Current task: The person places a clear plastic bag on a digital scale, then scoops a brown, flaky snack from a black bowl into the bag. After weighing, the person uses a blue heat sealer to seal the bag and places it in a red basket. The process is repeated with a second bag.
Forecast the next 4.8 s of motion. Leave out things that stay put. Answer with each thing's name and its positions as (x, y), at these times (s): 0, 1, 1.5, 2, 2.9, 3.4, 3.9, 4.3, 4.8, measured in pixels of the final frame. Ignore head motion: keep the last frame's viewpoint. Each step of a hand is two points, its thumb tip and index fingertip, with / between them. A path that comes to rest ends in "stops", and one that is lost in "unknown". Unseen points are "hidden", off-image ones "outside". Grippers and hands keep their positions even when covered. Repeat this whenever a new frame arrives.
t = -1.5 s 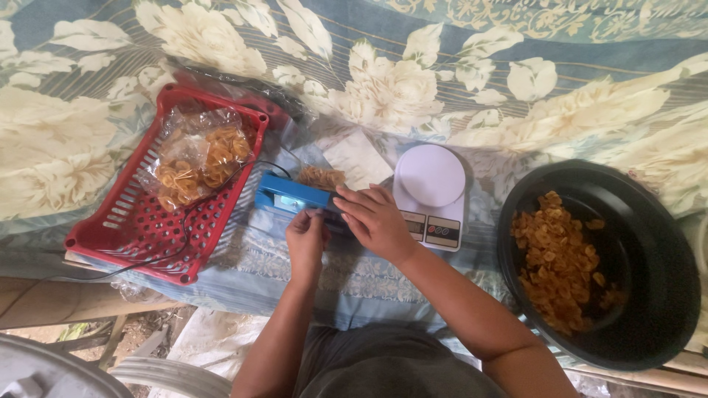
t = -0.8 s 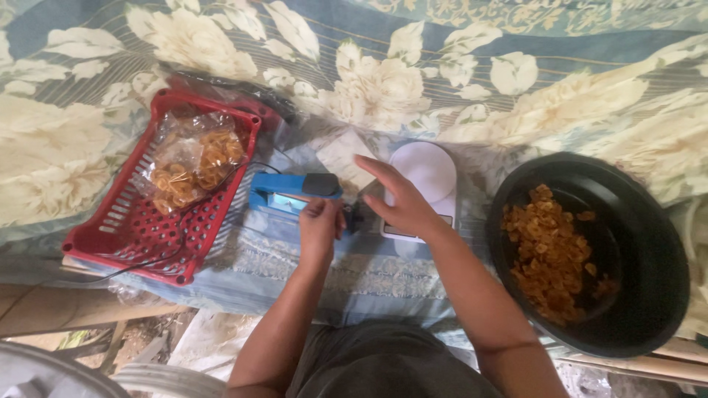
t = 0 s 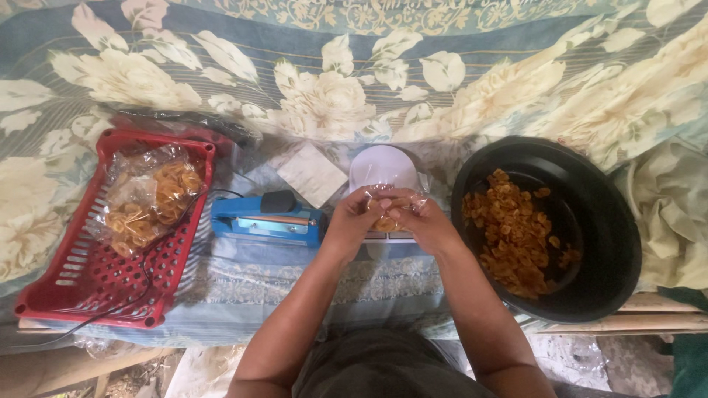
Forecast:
small clear bag filled with chips: (387, 214) (89, 259) (105, 275) stops
small clear plastic bag: hidden hidden hidden (310, 171) (414, 189) (428, 205) (448, 212) (497, 190) (464, 201)
left hand: (387, 204)/(390, 193) (67, 220)/(34, 218) (247, 190)/(240, 168) (333, 199)/(329, 198) (376, 180)/(398, 174) (417, 194)/(408, 205) (440, 206)/(428, 214) (478, 206)/(489, 196) (454, 200)/(466, 185)
right hand: (392, 213)/(385, 198) (376, 203)/(366, 180) (380, 192)/(371, 185) (346, 199)/(337, 190) (431, 174)/(429, 167) (436, 208)/(455, 187) (469, 219)/(462, 205) (516, 203)/(509, 179) (517, 225)/(526, 222)

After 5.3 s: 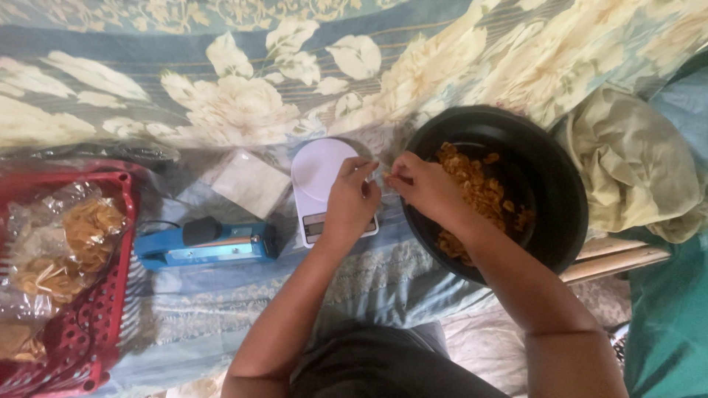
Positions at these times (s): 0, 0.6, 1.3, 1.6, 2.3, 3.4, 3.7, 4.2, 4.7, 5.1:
small clear plastic bag: (383, 182) (367, 175) (376, 184) (365, 181) (382, 192) (377, 193) stops
left hand: (372, 186)/(377, 166) (356, 176)/(360, 154) (367, 193)/(371, 171) (354, 183)/(357, 160) (373, 198)/(378, 173) (367, 197)/(370, 173) stops
right hand: (384, 179)/(396, 171) (475, 189)/(476, 181) (419, 164)/(419, 153) (460, 187)/(462, 175) (390, 183)/(391, 178) (472, 183)/(467, 181) (467, 177)/(471, 174) (462, 179)/(461, 173) (465, 182)/(463, 178) (397, 175)/(401, 169)

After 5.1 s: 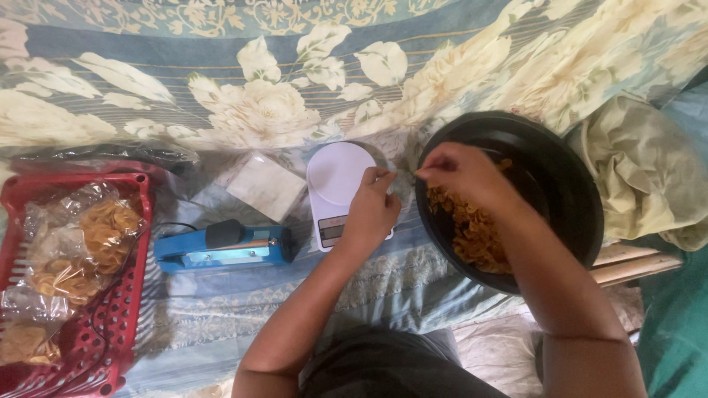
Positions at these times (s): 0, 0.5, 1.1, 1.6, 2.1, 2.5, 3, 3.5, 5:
small clear plastic bag: (400, 190) (379, 178) (379, 180) (379, 181) (386, 185) (376, 183) (381, 180) (388, 185) (387, 183)
left hand: (391, 197)/(395, 173) (372, 183)/(374, 159) (371, 186)/(375, 162) (370, 189)/(374, 165) (378, 193)/(381, 168) (370, 191)/(372, 166) (372, 188)/(376, 164) (381, 190)/(383, 165) (382, 192)/(382, 167)
right hand: (423, 175)/(427, 170) (493, 155)/(512, 146) (464, 164)/(459, 155) (471, 172)/(470, 158) (442, 161)/(438, 152) (448, 143)/(446, 137) (463, 168)/(462, 167) (394, 182)/(393, 174) (460, 181)/(456, 175)

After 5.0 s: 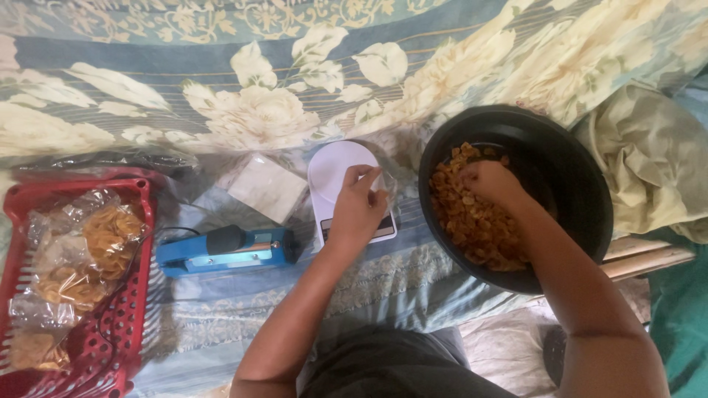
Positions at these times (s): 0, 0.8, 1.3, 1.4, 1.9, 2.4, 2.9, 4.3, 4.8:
small clear plastic bag: (386, 186) (374, 177) (383, 186) (389, 184) (380, 179) (390, 181) (392, 188) (393, 190) (387, 191)
left hand: (381, 195)/(380, 170) (369, 185)/(367, 159) (376, 193)/(378, 167) (382, 193)/(383, 166) (373, 186)/(373, 161) (385, 189)/(383, 163) (385, 195)/(386, 171) (389, 201)/(388, 173) (383, 198)/(381, 173)
right hand: (461, 181)/(457, 175) (448, 195)/(446, 180) (449, 173)/(451, 169) (430, 176)/(432, 173) (472, 182)/(472, 176) (486, 203)/(488, 199) (480, 211)/(482, 204) (467, 184)/(470, 182) (450, 180)/(448, 171)

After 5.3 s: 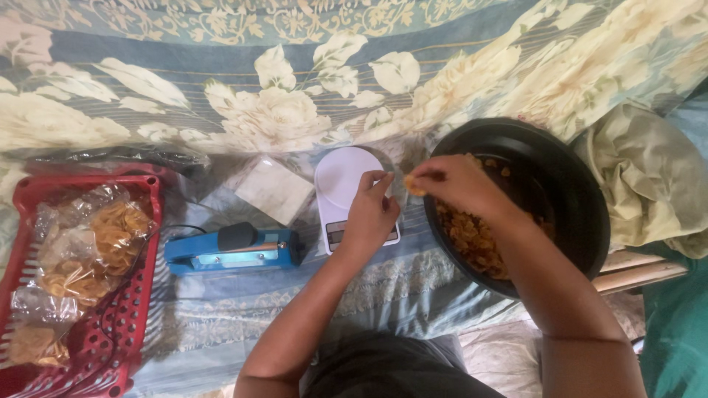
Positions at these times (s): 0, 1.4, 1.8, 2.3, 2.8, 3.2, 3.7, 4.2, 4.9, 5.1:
left hand: (392, 201)/(393, 175) (386, 195)/(388, 168) (380, 187)/(379, 163) (386, 190)/(386, 165) stops
right hand: (415, 181)/(414, 174) (409, 184)/(411, 167) (496, 272)/(516, 231) (493, 196)/(489, 184) (469, 200)/(467, 192) (487, 186)/(488, 180) (469, 176)/(474, 173) (392, 180)/(391, 170) (477, 204)/(479, 198) (475, 192)/(479, 180)

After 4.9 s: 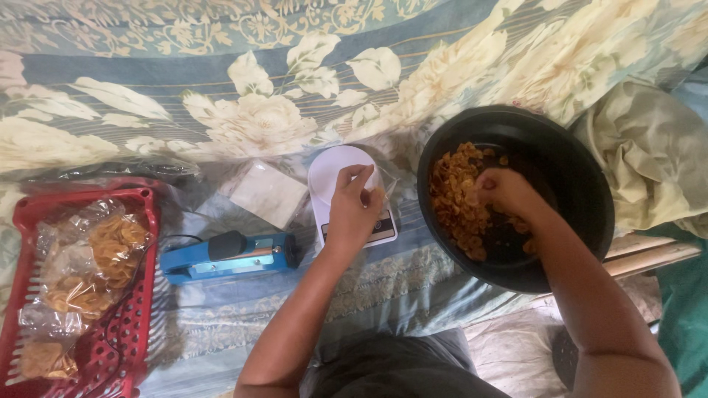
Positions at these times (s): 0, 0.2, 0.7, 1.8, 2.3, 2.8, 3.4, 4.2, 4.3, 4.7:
small clear plastic bag: (381, 189) (379, 188) (382, 188) (379, 189) (374, 184) (374, 188) (375, 188) (369, 179) stops
left hand: (377, 193)/(373, 166) (377, 192)/(373, 165) (376, 193)/(374, 168) (372, 194)/(371, 168) (371, 190)/(366, 164) (371, 192)/(368, 166) (371, 192)/(368, 165) (363, 185)/(360, 161) (371, 188)/(363, 160) (370, 186)/(367, 160)
right hand: (475, 197)/(476, 191) (473, 184)/(476, 172) (440, 174)/(446, 164) (407, 179)/(411, 177) (450, 161)/(446, 157) (474, 170)/(473, 164) (472, 171)/(478, 165) (465, 171)/(463, 167) (469, 181)/(467, 175) (497, 160)/(501, 151)

